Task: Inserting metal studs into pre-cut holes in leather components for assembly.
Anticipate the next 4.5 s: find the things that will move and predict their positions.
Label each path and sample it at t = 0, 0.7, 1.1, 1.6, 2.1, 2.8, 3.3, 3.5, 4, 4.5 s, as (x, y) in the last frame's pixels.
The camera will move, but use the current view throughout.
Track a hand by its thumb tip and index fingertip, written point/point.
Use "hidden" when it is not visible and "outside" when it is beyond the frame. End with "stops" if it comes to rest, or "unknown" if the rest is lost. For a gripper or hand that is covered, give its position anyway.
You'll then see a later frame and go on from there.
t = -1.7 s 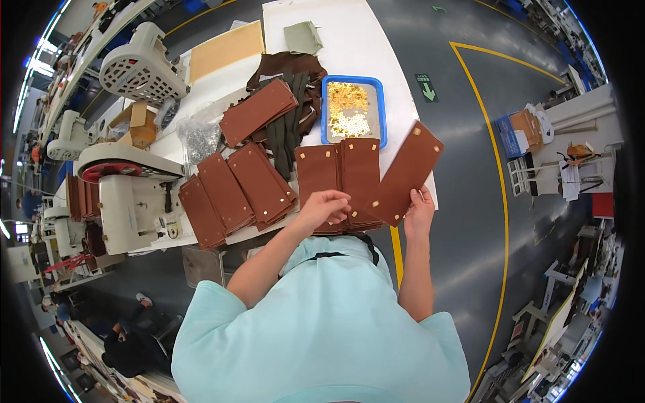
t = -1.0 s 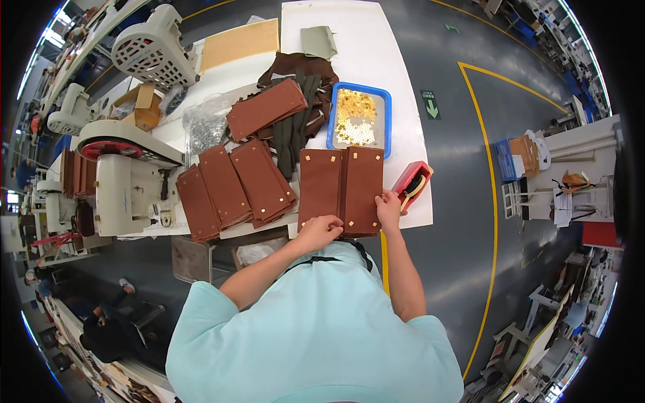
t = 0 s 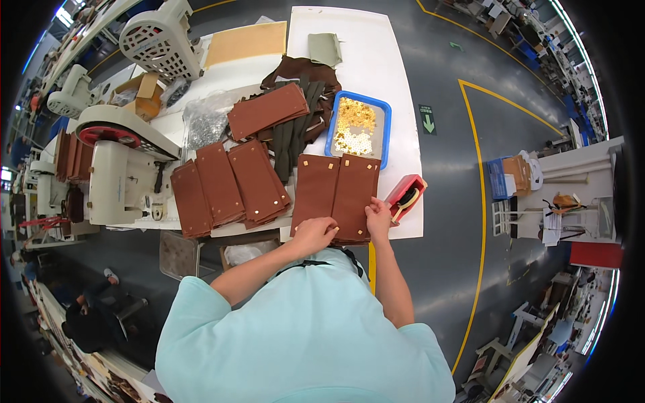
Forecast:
brown studded leather panel: (356, 196) (420, 200) stops
brown studded leather panel: (219, 182) (219, 182) (219, 182) (221, 182) (229, 174) (352, 208) (357, 200) (360, 199) (330, 208) (333, 210)
left hand: (335, 233)/(334, 226) (326, 232)/(325, 217) (236, 186)/(219, 178) (222, 172)/(194, 165) (221, 154)/(213, 150) (326, 198)/(333, 194) (334, 202)/(342, 192) (333, 203)/(341, 192) (312, 198)/(312, 192) (312, 207)/(325, 196)
right hand: (367, 206)/(371, 197) (396, 212)/(405, 210) (399, 215)/(400, 217) (391, 218)/(391, 218) (387, 225)/(387, 226) (338, 206)/(337, 203) (345, 202)/(343, 201) (344, 202)/(343, 203) (386, 206)/(389, 206) (392, 214)/(389, 216)

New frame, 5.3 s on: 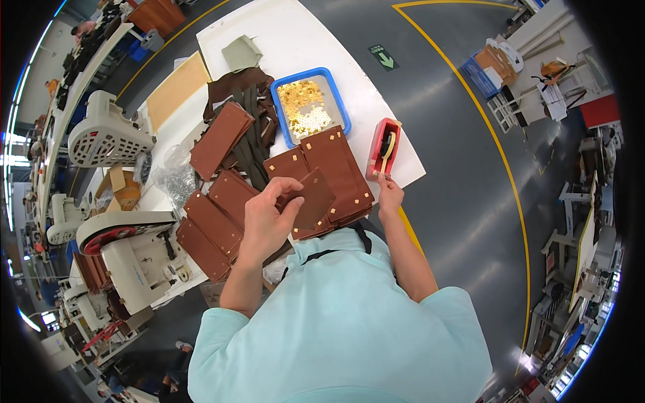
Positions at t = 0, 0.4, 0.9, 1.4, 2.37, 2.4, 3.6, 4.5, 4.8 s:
brown studded leather panel: (309, 199) (312, 197) (319, 203) (321, 207) (323, 208) (323, 208) (324, 214) (331, 192) (329, 180)
left hand: (299, 201)/(297, 189) (298, 196)/(299, 177) (306, 187)/(309, 177) (323, 196)/(326, 184) (319, 202)/(323, 191) (317, 202)/(322, 190) (322, 215)/(322, 202) (320, 182)/(316, 171) (311, 175)/(311, 169)
right hand: (380, 177)/(378, 182) (380, 177)/(379, 181) (372, 178)/(370, 179) (335, 195)/(335, 195) (332, 197)/(336, 201) (333, 197)/(337, 201) (348, 189)/(342, 187) (376, 175)/(374, 178) (378, 177)/(377, 181)

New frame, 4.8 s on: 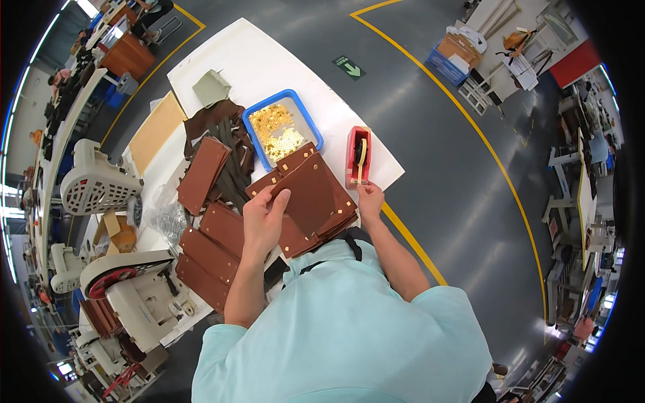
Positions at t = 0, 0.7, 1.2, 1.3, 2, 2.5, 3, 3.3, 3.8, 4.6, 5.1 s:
brown studded leather panel: (306, 195) (316, 190) (315, 191) (316, 191) (291, 198) (295, 202) (290, 204) (297, 201) (303, 210) (317, 214) (313, 208)
left hand: (288, 193)/(288, 188) (297, 195)/(307, 194) (303, 201)/(309, 196) (303, 202)/(309, 195) (275, 194)/(273, 182) (277, 191)/(276, 184) (284, 197)/(279, 184) (291, 196)/(287, 184) (288, 196)/(287, 186) (307, 200)/(313, 188) (307, 201)/(314, 188)
right hand: (359, 185)/(359, 189) (312, 201)/(312, 202) (314, 203)/(313, 204) (314, 203)/(314, 204) (373, 172)/(377, 169) (351, 177)/(352, 178) (346, 177)/(349, 186) (363, 185)/(362, 187) (358, 185)/(357, 187) (324, 196)/(323, 196) (324, 193)/(324, 195)

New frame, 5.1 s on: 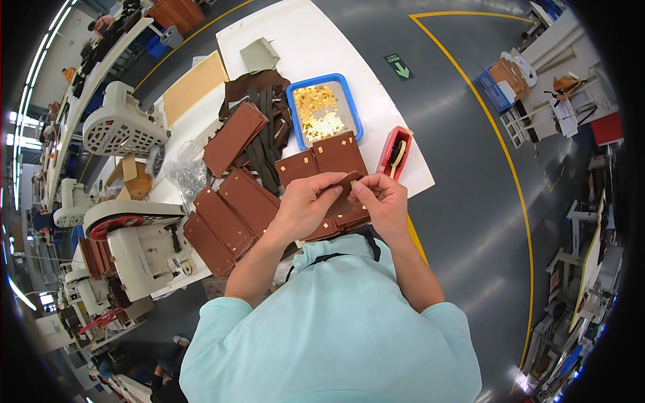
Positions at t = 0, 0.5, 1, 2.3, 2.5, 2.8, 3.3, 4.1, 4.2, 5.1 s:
brown studded leather panel: (342, 197) (338, 199) (347, 205) (304, 197) stops
brown studded leather panel: (248, 200) (248, 200) (248, 200) (248, 200) (248, 200) (248, 204) (250, 204) (255, 201) (271, 202) (286, 193)
left hand: (338, 189)/(347, 178) (332, 190)/(341, 180) (329, 179)/(330, 174) (300, 211)/(296, 204) (257, 210)/(244, 205) (249, 196)/(231, 197) (237, 191)/(221, 193) (268, 183)/(280, 180) (282, 187)/(295, 185) (306, 201)/(313, 193)
right hand: (356, 185)/(355, 187) (357, 183)/(361, 188) (366, 205)/(364, 199) (393, 178)/(400, 174) (397, 180)/(401, 178) (402, 173)/(403, 176) (396, 182)/(396, 182) (388, 177)/(387, 178) (353, 188)/(352, 187) (319, 197)/(320, 197)

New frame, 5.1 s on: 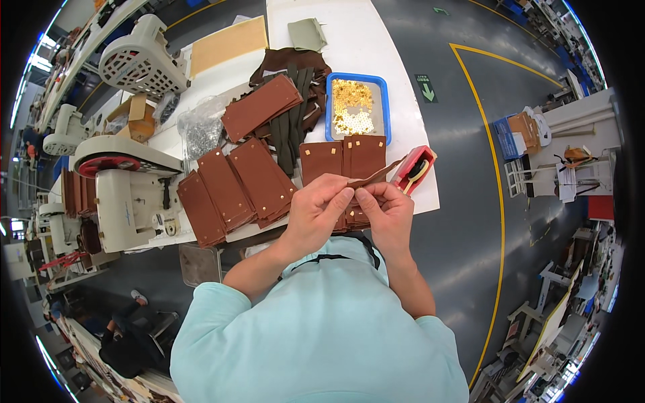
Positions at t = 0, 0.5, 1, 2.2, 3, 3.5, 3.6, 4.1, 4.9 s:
brown studded leather panel: (365, 181) (367, 184) (364, 169) (386, 173) (400, 176) (397, 175) (397, 174) (384, 191) (382, 202)
left hand: (348, 192)/(355, 186) (332, 169)/(339, 167) (329, 165)/(328, 157) (346, 155)/(352, 143) (364, 177)/(371, 170) (364, 180)/(368, 171) (364, 181)/(368, 170) (356, 183)/(360, 174) (315, 200)/(324, 181)
right hand: (360, 192)/(359, 192) (388, 182)/(387, 190) (397, 195)/(404, 193) (403, 201)/(402, 201) (377, 182)/(375, 179) (376, 180)/(374, 179) (376, 180)/(374, 179) (370, 182)/(371, 184) (393, 203)/(393, 196)

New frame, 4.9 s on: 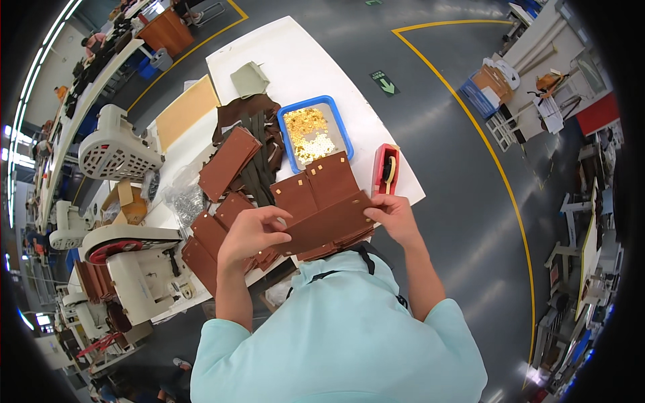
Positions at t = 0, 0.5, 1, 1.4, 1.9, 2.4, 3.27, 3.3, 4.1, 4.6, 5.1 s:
brown studded leather panel: (324, 224) (320, 217) (320, 208) (316, 202) (314, 203) (327, 202) (338, 195) (338, 195) (316, 211) (298, 201) (315, 211)
left hand: (288, 235)/(291, 215) (308, 213)/(309, 210) (305, 202)/(303, 193) (295, 194)/(295, 187) (288, 191)/(300, 190) (300, 196)/(311, 195) (320, 203)/(324, 193) (320, 204)/(324, 194) (277, 200)/(283, 195) (289, 214)/(289, 195) (306, 201)/(306, 187)
right hand: (364, 212)/(363, 206) (388, 194)/(392, 194) (389, 196)/(387, 197) (387, 199)/(385, 199) (388, 201)/(386, 200) (370, 201)/(368, 202) (329, 207)/(328, 208) (329, 207)/(328, 208) (392, 199)/(398, 196) (386, 195)/(386, 196) (385, 203)/(385, 203)

